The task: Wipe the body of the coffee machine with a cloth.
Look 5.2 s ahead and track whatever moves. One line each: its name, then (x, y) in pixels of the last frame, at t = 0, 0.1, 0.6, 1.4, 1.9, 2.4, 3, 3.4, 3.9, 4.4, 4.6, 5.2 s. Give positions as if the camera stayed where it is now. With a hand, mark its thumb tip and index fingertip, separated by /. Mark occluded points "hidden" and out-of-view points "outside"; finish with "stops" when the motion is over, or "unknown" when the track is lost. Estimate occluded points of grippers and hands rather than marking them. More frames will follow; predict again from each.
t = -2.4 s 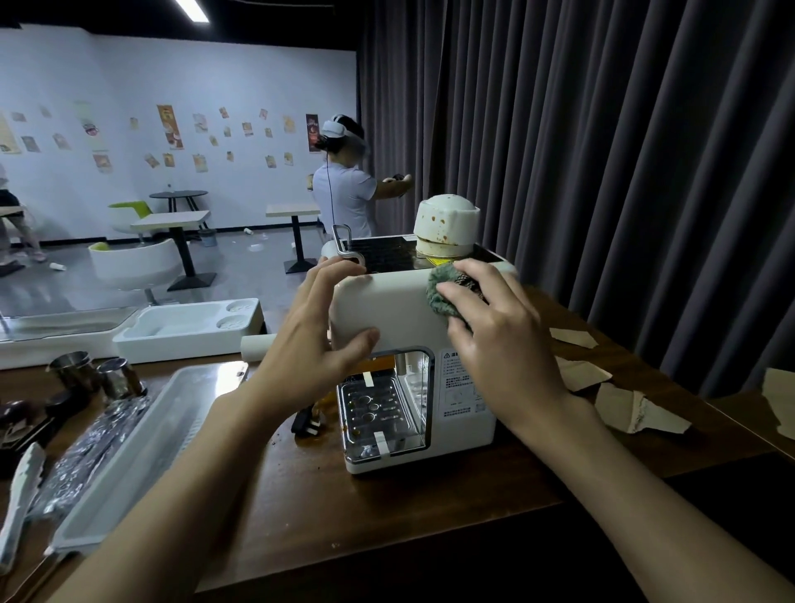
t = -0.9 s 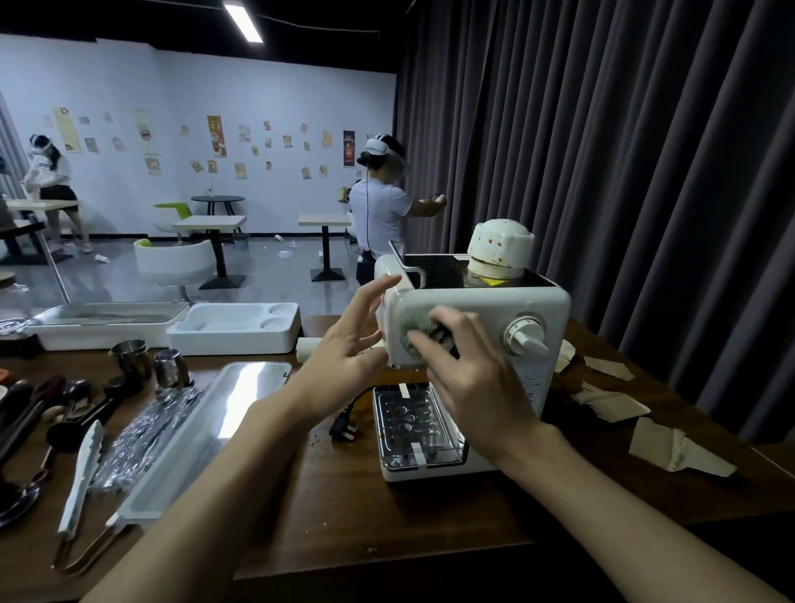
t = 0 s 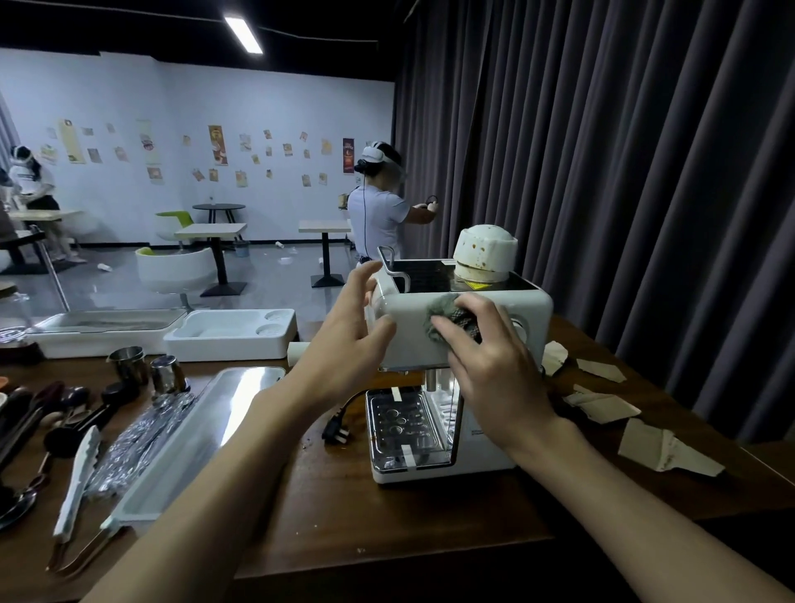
white coffee machine: (457, 363) (457, 363) (457, 363) (463, 364) (453, 358) (450, 355) (447, 357) (450, 360) (473, 371) (459, 372) stops
green cloth: (452, 320) (445, 340) (497, 320) (545, 316) (559, 317) (556, 290) (545, 287) (549, 288) (587, 313) (564, 322) (556, 318) (513, 324)
left hand: (391, 311)/(384, 259) (397, 315)/(388, 259) (427, 289)/(387, 265) (410, 273)/(383, 266) (401, 269)/(388, 258) (527, 318)/(482, 271) (536, 345)/(490, 302) (511, 347)/(470, 303) (465, 342)/(448, 295) (420, 336)/(425, 286) (426, 335)/(432, 287) (423, 333)/(433, 296)
right hand: (460, 349)/(446, 313) (455, 369)/(438, 337) (505, 343)/(493, 312) (521, 331)/(528, 293) (539, 335)/(544, 286) (538, 303)/(555, 266) (536, 295)/(533, 263) (541, 294)/(537, 262) (570, 320)/(588, 278) (546, 331)/(559, 289) (541, 326)/(562, 284) (511, 334)/(522, 303)

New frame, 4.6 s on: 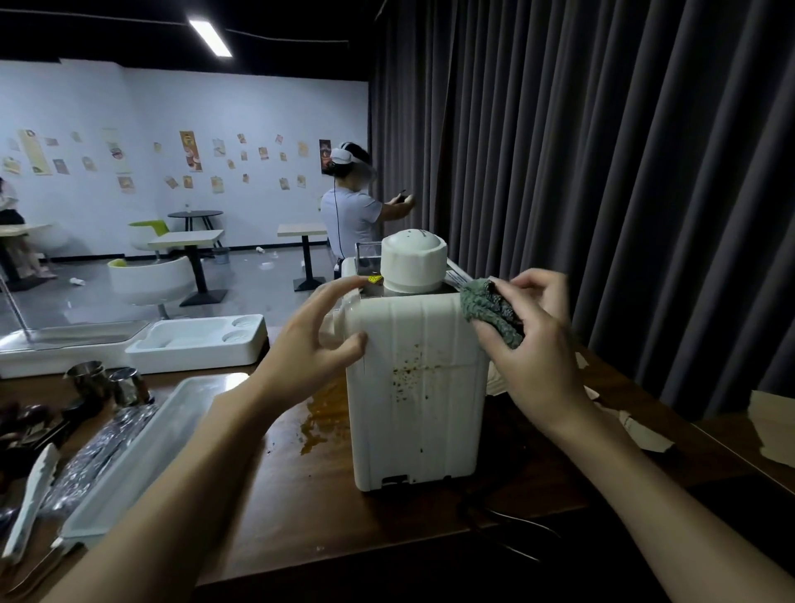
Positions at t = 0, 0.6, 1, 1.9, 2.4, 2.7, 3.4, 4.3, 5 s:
green cloth: (492, 310) (452, 318) (438, 321) (380, 328) (476, 327) (474, 324) (404, 335) (379, 363) (386, 389)
left hand: (369, 333)/(372, 285) (366, 331)/(373, 294) (358, 323)/(372, 294) (347, 314)/(371, 288) (349, 317)/(370, 290) (350, 318)/(371, 292) (348, 319)/(372, 290) (350, 319)/(372, 294) (357, 322)/(374, 296)
right hand: (479, 318)/(496, 276) (450, 327)/(460, 297) (444, 336)/(440, 305) (382, 339)/(385, 303) (474, 331)/(484, 304) (470, 331)/(480, 308) (403, 343)/(407, 323) (376, 370)/(381, 353) (371, 392)/(383, 378)

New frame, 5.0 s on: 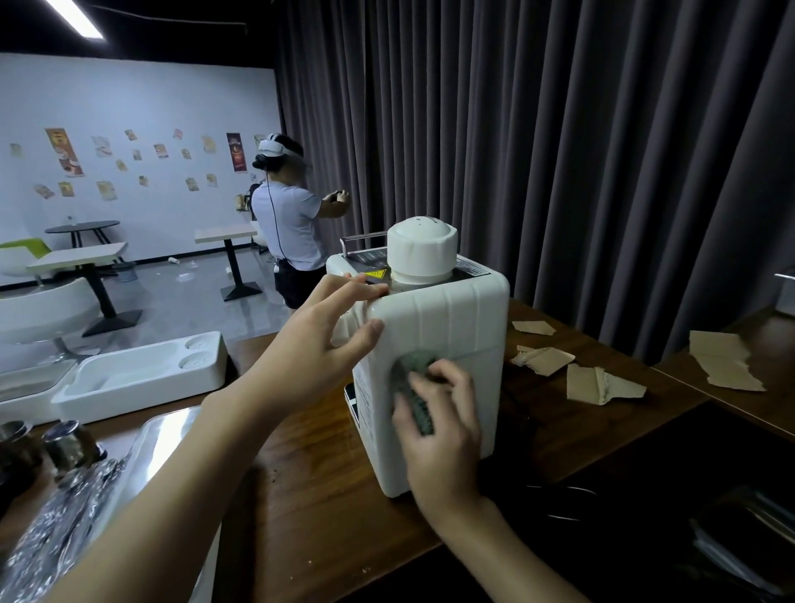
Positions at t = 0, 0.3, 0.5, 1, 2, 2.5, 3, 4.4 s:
green cloth: (416, 385) (431, 377) (489, 365) (396, 405) (435, 413) (424, 431) (480, 419) (454, 446)
left hand: (383, 320)/(390, 290) (384, 317)/(392, 289) (384, 318)/(392, 290) (383, 320)/(390, 291) (390, 341)/(392, 286) (390, 343)/(390, 284) (392, 347)/(388, 285) (387, 357)/(380, 282)
right hand: (402, 392)/(411, 374) (425, 385)/(431, 368) (483, 367)/(493, 351) (385, 414)/(389, 401) (425, 420)/(433, 405) (411, 437)/(420, 425) (475, 420)/(484, 410) (449, 442)/(467, 424)

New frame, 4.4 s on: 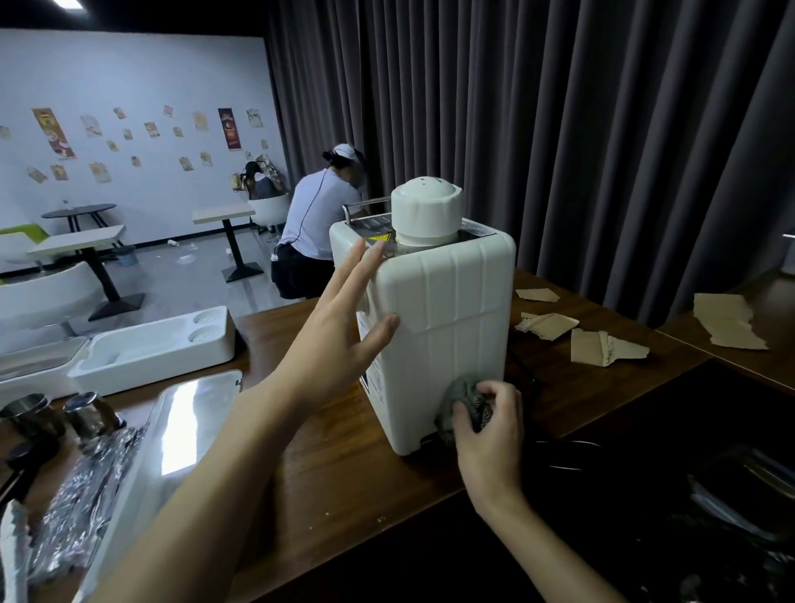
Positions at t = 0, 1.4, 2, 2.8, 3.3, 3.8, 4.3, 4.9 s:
green cloth: (462, 408) (494, 444) (476, 425) (488, 399) (482, 400) (478, 410) (419, 435) (490, 397)
left hand: (396, 320)/(388, 245) (475, 437)/(468, 419) (465, 420)/(453, 390) (395, 341)/(394, 254) stops
right hand: (457, 404)/(475, 387) (507, 424)/(496, 391) (476, 405)/(465, 389) (489, 399)/(500, 393) (458, 412)/(478, 400) (464, 415)/(469, 409) (405, 452)/(415, 427) (479, 397)/(495, 382)

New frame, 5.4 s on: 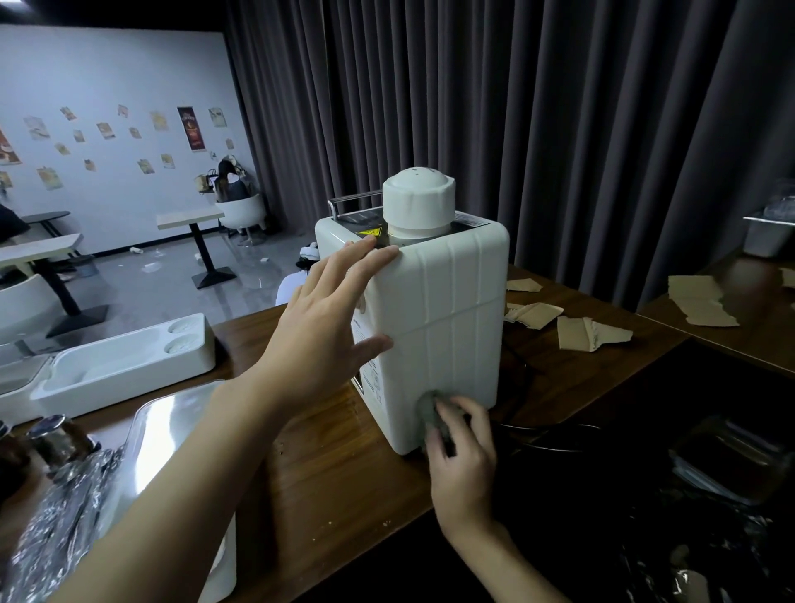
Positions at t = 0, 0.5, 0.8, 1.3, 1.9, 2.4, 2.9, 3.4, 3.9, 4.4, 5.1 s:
green cloth: (434, 415) (476, 376) (411, 405) (495, 352) (456, 350) (439, 346) (478, 301) (407, 309) (494, 251) (420, 272) (440, 305)
left hand: (389, 344)/(390, 247) (386, 348)/(390, 244) (387, 347)/(389, 246) (389, 346)/(391, 245) (386, 346)/(390, 247) (387, 349)/(389, 248) (397, 341)/(391, 246) (392, 343)/(387, 247) (396, 342)/(387, 244) (394, 342)/(373, 241) (401, 326)/(381, 247)
right hand: (427, 427)/(434, 398) (472, 378)/(476, 365) (403, 418)/(407, 392) (492, 350)/(502, 334) (452, 350)/(462, 326) (433, 344)/(442, 325) (481, 294)/(491, 275) (408, 307)/(410, 284) (499, 240)/(503, 217) (423, 271)/(416, 240) (444, 304)/(437, 277)

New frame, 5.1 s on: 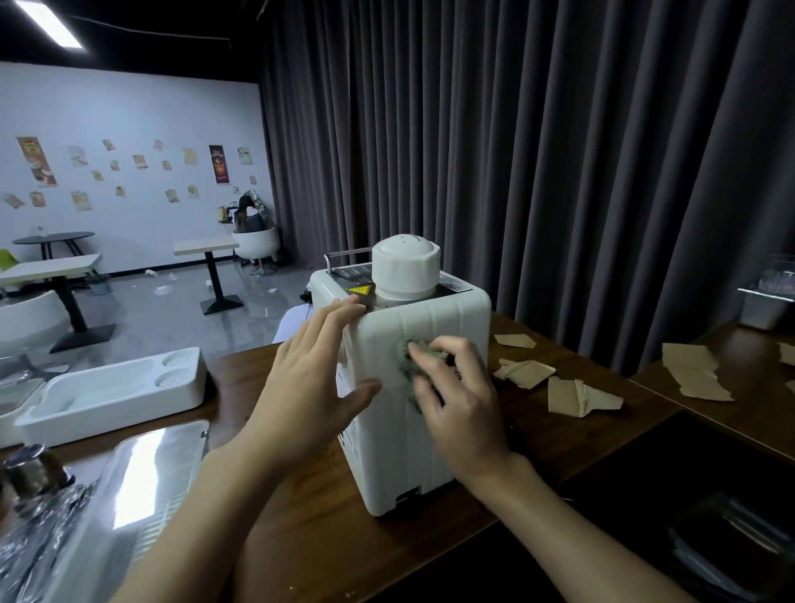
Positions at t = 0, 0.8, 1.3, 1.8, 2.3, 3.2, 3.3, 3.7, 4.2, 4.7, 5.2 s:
white coffee machine: (405, 375) (395, 374) (387, 377) (384, 378) (390, 371) (400, 381) stops
green cloth: (419, 367) (471, 383) (478, 313) (455, 283) (466, 289) (486, 312) (494, 313) (479, 324) (478, 316) (474, 315) (412, 332)
left hand: (379, 385)/(365, 308) (397, 334)/(344, 298) (435, 286)/(344, 246) (405, 271)/(354, 270) (386, 283)/(346, 261) (365, 330)/(359, 308) (362, 332)/(362, 307) (361, 337)/(360, 308) (363, 335)/(360, 310) (357, 340)/(356, 310) (340, 331)/(356, 308)
right hand: (422, 366)/(418, 339) (455, 373)/(456, 342) (470, 296)/(467, 279) (446, 267)/(437, 255) (452, 272)/(448, 258) (480, 296)/(484, 279) (491, 302)/(503, 288) (462, 337)/(482, 310) (466, 335)/(479, 310) (479, 318)/(480, 301) (414, 333)/(419, 304)

